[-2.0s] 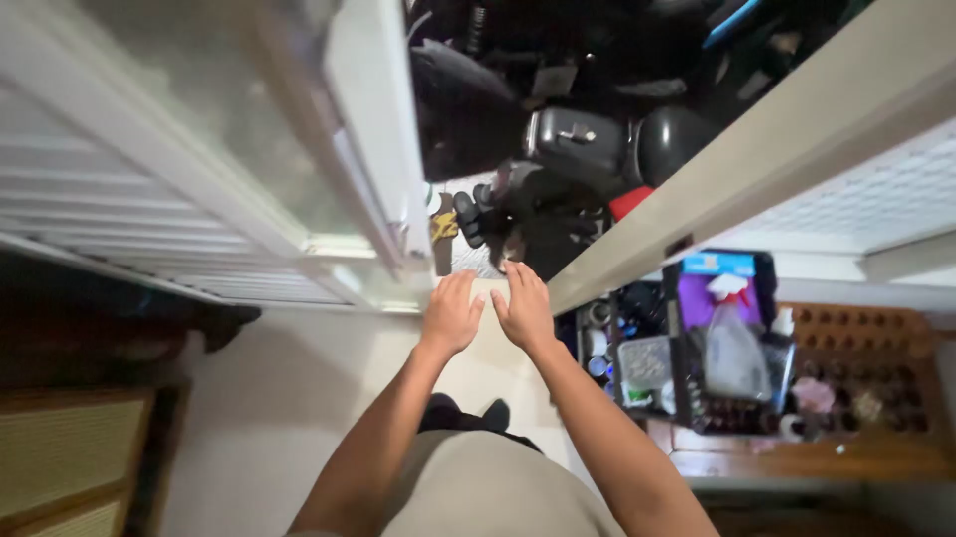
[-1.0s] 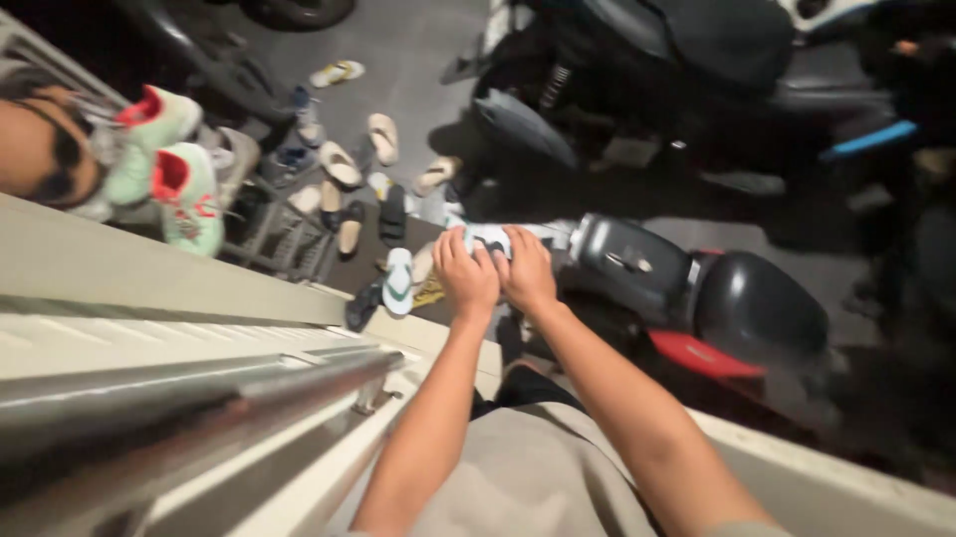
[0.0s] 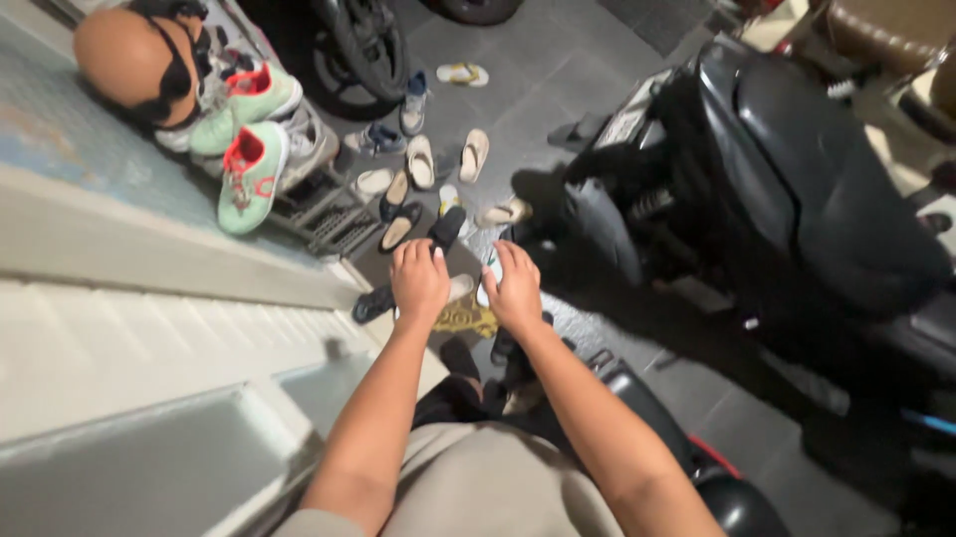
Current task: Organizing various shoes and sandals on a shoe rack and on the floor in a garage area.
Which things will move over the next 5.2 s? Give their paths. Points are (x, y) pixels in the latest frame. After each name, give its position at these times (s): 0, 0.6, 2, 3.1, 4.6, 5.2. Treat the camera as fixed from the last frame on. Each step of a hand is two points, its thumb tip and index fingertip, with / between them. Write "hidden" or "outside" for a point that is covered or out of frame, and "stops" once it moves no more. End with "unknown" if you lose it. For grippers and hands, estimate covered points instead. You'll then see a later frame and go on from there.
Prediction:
white slatted door with glass panel: (149, 373) (149, 373) (149, 373) (50, 510) outside outside
left hand: (440, 253)/(431, 244) (393, 158)/(382, 144) (235, 283)/(192, 301) (235, 365)/(190, 394) (319, 478)/outside (321, 453)/(308, 502)
right hand: (485, 270)/(496, 242) (441, 157)/(449, 127) (165, 275)/(119, 277) (235, 407)/(186, 434) (345, 524)/outside (337, 508)/outside

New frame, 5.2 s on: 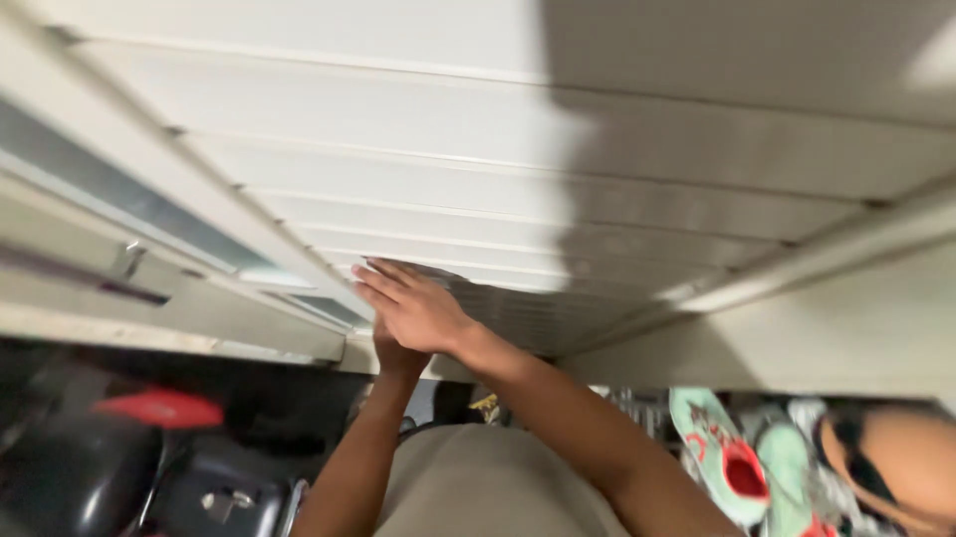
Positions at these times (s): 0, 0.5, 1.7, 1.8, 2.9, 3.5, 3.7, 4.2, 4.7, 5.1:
white slatted door with glass panel: (418, 179) (476, 364) stops
left hand: (438, 311)/(417, 281) (556, 361)/(567, 355) (669, 532)/outside outside outside outside outside outside outside outside
right hand: (384, 306)/(358, 283) (574, 335)/(567, 326) outside outside outside outside outside outside outside outside

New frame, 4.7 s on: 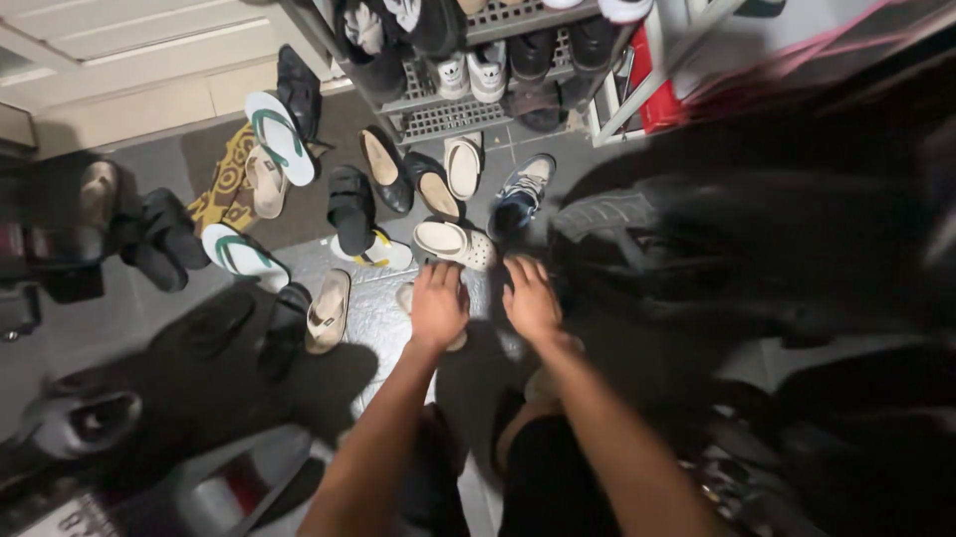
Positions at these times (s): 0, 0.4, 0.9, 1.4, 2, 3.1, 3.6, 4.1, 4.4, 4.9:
blue and white sneaker: (521, 197) (521, 197) (521, 197) (521, 197) (521, 197) (521, 197) (509, 194) (510, 190) (509, 195) (496, 197)
left hand: (463, 293)/(459, 270) (465, 258)/(458, 234) (442, 240)/(431, 211) (405, 233)/(386, 212) (409, 243)/(390, 222) (495, 237)/(499, 219) (491, 246)/(495, 223) (485, 239)/(493, 220) (494, 240)/(497, 226) (495, 233)/(494, 225)
right hand: (505, 291)/(506, 262) (496, 262)/(497, 235) (487, 242)/(490, 208) (497, 235)/(506, 198) (487, 241)/(495, 206) (509, 229)/(513, 212) (504, 249)/(505, 231) (508, 257)/(510, 240) (511, 261)/(514, 251) (512, 243)/(513, 242)

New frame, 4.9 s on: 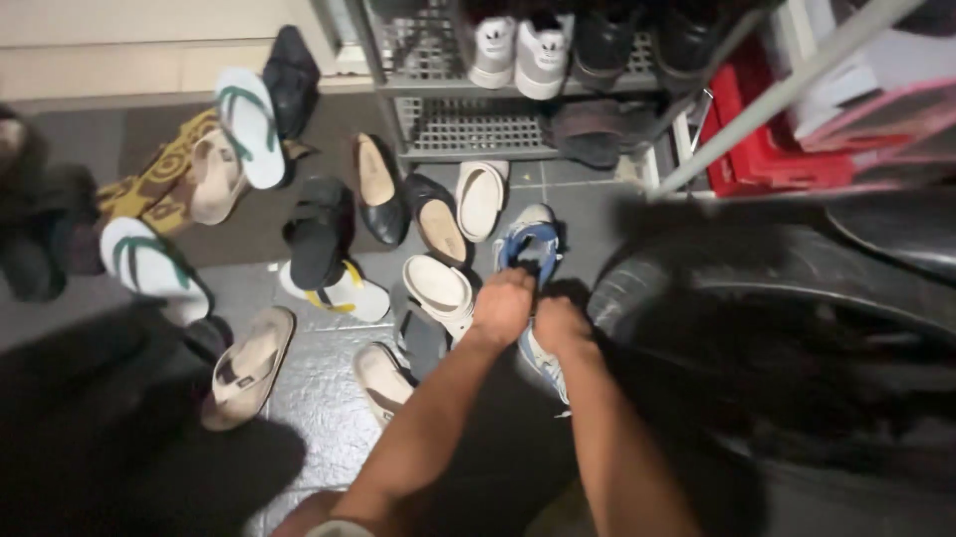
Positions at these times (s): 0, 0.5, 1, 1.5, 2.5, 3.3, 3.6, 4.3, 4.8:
blue and white sneaker: (527, 248) (494, 211) (453, 175) (440, 131) stops
left hand: (523, 295)/(522, 285) (498, 278)/(493, 257) (467, 236)/(465, 223) (447, 178)/(449, 174) (461, 154)/(442, 124) (528, 216)/(528, 206) (529, 245)/(528, 242) (531, 314)/(536, 304) (534, 308)/(543, 295)
right hand: (541, 316)/(541, 315) (530, 273)/(533, 268) (512, 274)/(513, 263) (533, 281)/(528, 267) (536, 316)/(532, 306) (542, 269)/(543, 239) (535, 283)/(536, 257) (561, 280)/(561, 245) (548, 291)/(556, 264)

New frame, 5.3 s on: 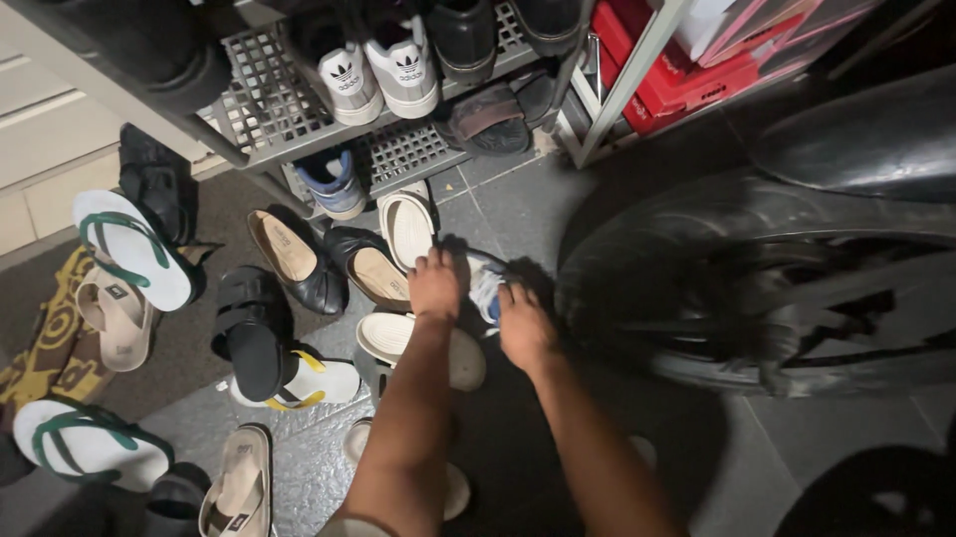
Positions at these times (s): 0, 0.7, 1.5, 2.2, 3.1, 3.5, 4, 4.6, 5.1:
blue and white sneaker: (490, 291) (483, 285) (469, 246) (477, 242) (392, 164) (393, 158) (388, 164) (390, 143) (390, 143)
left hand: (446, 273)/(443, 253) (477, 325)/(474, 306) (467, 270)/(452, 253) (469, 290)/(444, 277) (401, 195)/(398, 202) (398, 210)/(397, 195) (395, 217)/(393, 206) (358, 158)/(350, 148) (348, 97)/(345, 80)
right hand: (510, 316)/(504, 286) (509, 301)/(516, 298) (500, 275)/(495, 262) (486, 315)/(488, 315) (436, 229)/(428, 212) (419, 189)/(410, 178) (415, 186)/(413, 151) (423, 200)/(423, 185) (439, 109)/(445, 74)

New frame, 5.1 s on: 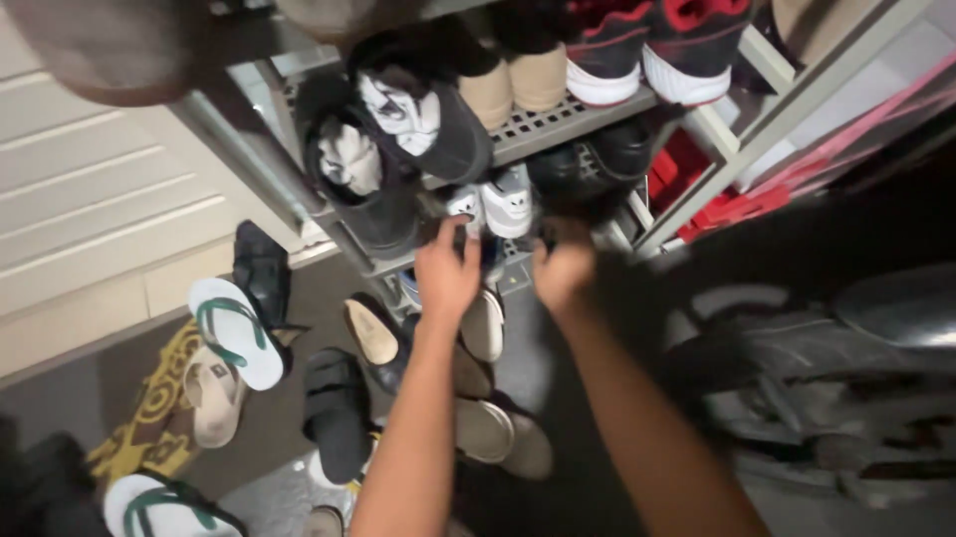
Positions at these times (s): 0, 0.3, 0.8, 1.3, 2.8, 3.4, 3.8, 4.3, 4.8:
left hand: (468, 241)/(464, 226) (512, 271)/(509, 260) (498, 276)/(488, 246) (496, 282)/(477, 231) (474, 291)/(456, 258) (452, 303)/(437, 274) (443, 299)/(427, 274) (425, 304)/(412, 287) (416, 303)/(403, 287)
right hand: (534, 247)/(543, 222) (546, 224)/(563, 179) (556, 204)/(540, 162) (552, 184)/(571, 174) (529, 212)/(508, 188) (514, 202)/(498, 175) (468, 225)/(455, 186) (472, 220)/(460, 202) (467, 206)/(466, 198)

